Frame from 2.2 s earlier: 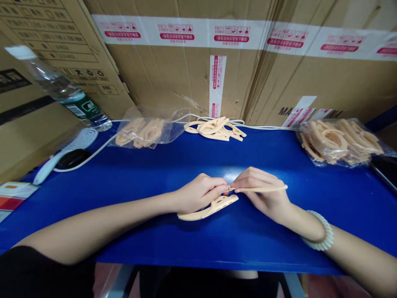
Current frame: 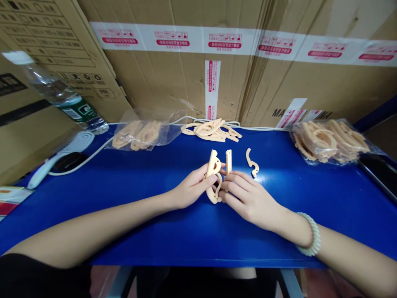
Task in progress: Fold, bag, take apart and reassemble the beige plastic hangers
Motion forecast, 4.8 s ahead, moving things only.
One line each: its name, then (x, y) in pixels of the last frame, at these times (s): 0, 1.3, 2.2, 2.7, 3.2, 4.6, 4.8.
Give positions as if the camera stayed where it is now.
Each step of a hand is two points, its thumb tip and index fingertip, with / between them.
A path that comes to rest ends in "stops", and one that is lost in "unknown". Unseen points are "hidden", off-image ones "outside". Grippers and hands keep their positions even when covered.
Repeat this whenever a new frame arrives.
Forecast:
beige hanger end piece: (252, 163) (252, 163) (260, 160) stops
beige curved hanger arm: (228, 166) (284, 148) (240, 164) (246, 155) (247, 158) stops
beige hanger end piece: (216, 166) (211, 156) (213, 156) (212, 156) (216, 160) (244, 178) (241, 192)
beige curved hanger arm: (210, 175) (205, 168) (206, 170) (206, 170) (209, 173) (215, 165) (218, 179)
beige hanger hook: (218, 185) (217, 174) (217, 176) (217, 175) (219, 175) (210, 197) (208, 196)
left hand: (220, 175)/(226, 169) (214, 162)/(211, 174) (215, 162)/(211, 174) (215, 162)/(211, 173) (217, 168)/(221, 166) (213, 168)/(218, 163) (215, 179)/(220, 177)
right hand: (224, 195)/(220, 196) (253, 167)/(245, 172) (260, 170)/(257, 168) (248, 172)/(246, 174) (231, 194)/(216, 187) (239, 169)/(235, 167) (231, 180)/(228, 187)

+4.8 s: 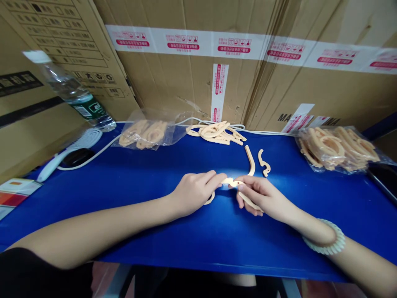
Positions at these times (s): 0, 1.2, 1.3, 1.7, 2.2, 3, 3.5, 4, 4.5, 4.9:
beige hanger end piece: (246, 196) (269, 158) (268, 161) stops
beige curved hanger arm: (222, 182) (204, 173) (205, 172) (205, 172) (208, 173) (211, 169) (204, 176) (200, 170) (219, 163) (217, 161)
beige hanger hook: (211, 199) (219, 174) (221, 173) (222, 173) (223, 172) (244, 175) (244, 178) (233, 196) (235, 166) (237, 162)
left hand: (219, 182)/(223, 180) (207, 163)/(210, 160) (208, 163)/(210, 159) (208, 163)/(209, 159) (214, 163)/(210, 160) (223, 196)/(228, 189) (225, 197)/(221, 197) (224, 198)/(220, 206) (220, 188)/(226, 190) (218, 189)/(225, 184)
right hand: (236, 184)/(232, 190) (270, 157)/(264, 159) (268, 160)/(262, 163) (275, 162)/(265, 169) (239, 190)/(229, 176) (231, 198)/(228, 191) (230, 203)/(227, 196) (231, 203)/(228, 197) (236, 186)/(231, 183) (236, 187)/(228, 178)

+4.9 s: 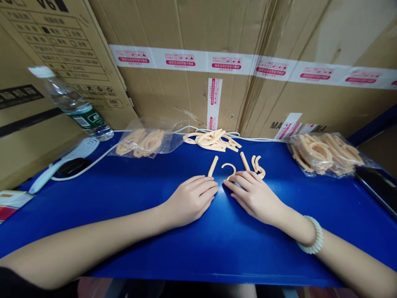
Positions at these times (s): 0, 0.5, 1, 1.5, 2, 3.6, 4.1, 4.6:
beige curved hanger arm: (212, 168) (202, 165) stops
left hand: (214, 195)/(220, 191) (211, 194)/(217, 179) (212, 194)/(217, 182) stops
right hand: (231, 193)/(223, 184) (260, 178)/(254, 168) (262, 174)/(260, 174) (246, 181)/(242, 179) (232, 195)/(224, 180) (227, 211)/(217, 201) stops

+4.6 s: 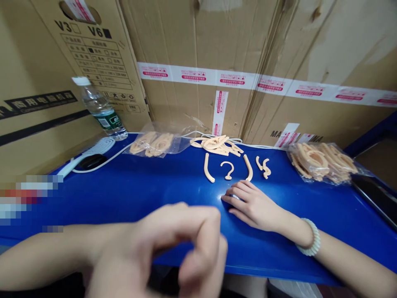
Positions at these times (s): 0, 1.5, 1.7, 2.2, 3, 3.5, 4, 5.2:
beige hanger end piece: hidden (247, 195) (246, 191) (251, 182) (236, 173) (259, 176) (255, 193) (254, 223)
beige curved hanger arm: hidden (232, 207) (233, 210) (237, 199) (226, 194) (229, 189) (218, 203) (209, 214)
beige hanger end piece: hidden (235, 189) (235, 190) (234, 179) (210, 163) (236, 192) (224, 211) (222, 212)
beige curved hanger arm: hidden (225, 188) (226, 192) (224, 183) (201, 168) (222, 195) (203, 223) (201, 224)
beige hanger hook: hidden (221, 206) (225, 207) (229, 194) (211, 178) hidden hidden hidden
left hand: (205, 292)/(189, 283) (232, 211)/(234, 183) (226, 197)/(227, 186) (222, 190)/(218, 188) (204, 170)/(202, 178) (221, 203)/(219, 204) (226, 202)/(229, 200) (227, 198)/(223, 210)
right hand: (230, 209)/(221, 199) (237, 188)/(234, 191) (236, 191)/(236, 195) (242, 185)/(246, 189) (243, 181)/(246, 182) (240, 186)/(246, 185) (233, 198)/(232, 199) (235, 205)/(234, 213)

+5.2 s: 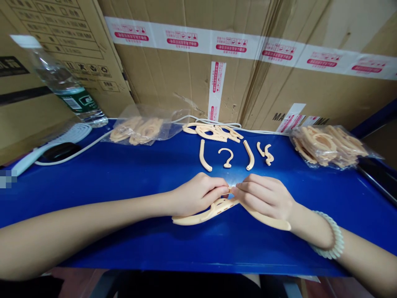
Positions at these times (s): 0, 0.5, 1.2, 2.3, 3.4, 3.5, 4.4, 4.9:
beige hanger end piece: (265, 218) (276, 146) (272, 152) (275, 153) stops
beige curved hanger arm: (208, 207) (207, 205) (216, 196) (244, 170) (263, 145) (257, 150) (260, 154) (260, 154)
beige hanger end piece: (222, 204) (208, 182) (206, 175) (218, 169) (214, 163) (214, 163) (216, 167) (220, 160)
beige curved hanger arm: (198, 219) (192, 200) (195, 191) (210, 184) (209, 181) (209, 181) (214, 180) (211, 171)
beige hanger hook: hidden (195, 206) (204, 200) (220, 193) (222, 184) (223, 184) (226, 184) (225, 174)
left hand: (229, 188)/(223, 201) (226, 173)/(226, 183) (222, 170)/(223, 169) (222, 174)/(225, 177) (226, 172)/(220, 192) (226, 172)/(219, 191) (228, 183)/(225, 169) (221, 170)/(224, 162)
right hand: (239, 196)/(236, 205) (272, 155)/(268, 151) (273, 151)/(270, 144) (226, 204)/(223, 206) (260, 161)/(254, 166) (257, 163)/(252, 168) (246, 175)/(235, 163) (237, 192)/(224, 185)

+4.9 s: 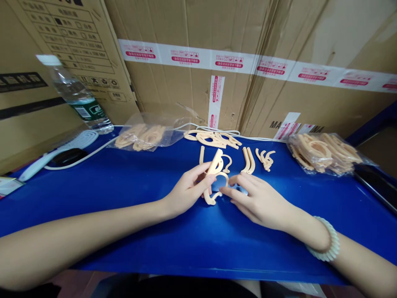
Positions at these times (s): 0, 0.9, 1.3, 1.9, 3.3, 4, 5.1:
beige hanger end piece: (218, 166) (225, 176) (247, 187) (247, 210) (273, 150) (266, 161) (266, 161)
beige curved hanger arm: (209, 176) (213, 170) (216, 174) (220, 190) (193, 195) (203, 188) (201, 174)
beige hanger hook: (222, 180) (214, 201) (209, 208) (205, 212) (209, 200) (223, 185) (245, 183)
left hand: (218, 175)/(222, 167) (214, 172)/(220, 171) (212, 175)/(218, 171) (214, 191)/(215, 190) (211, 168)/(209, 175) (208, 165)/(203, 168) (222, 203)/(222, 202)
right hand: (234, 197)/(221, 190) (242, 190)/(230, 172) (239, 176)/(233, 175) (228, 193)/(235, 208) (273, 147)/(269, 149) (244, 186)/(231, 176) (226, 210)/(225, 203)

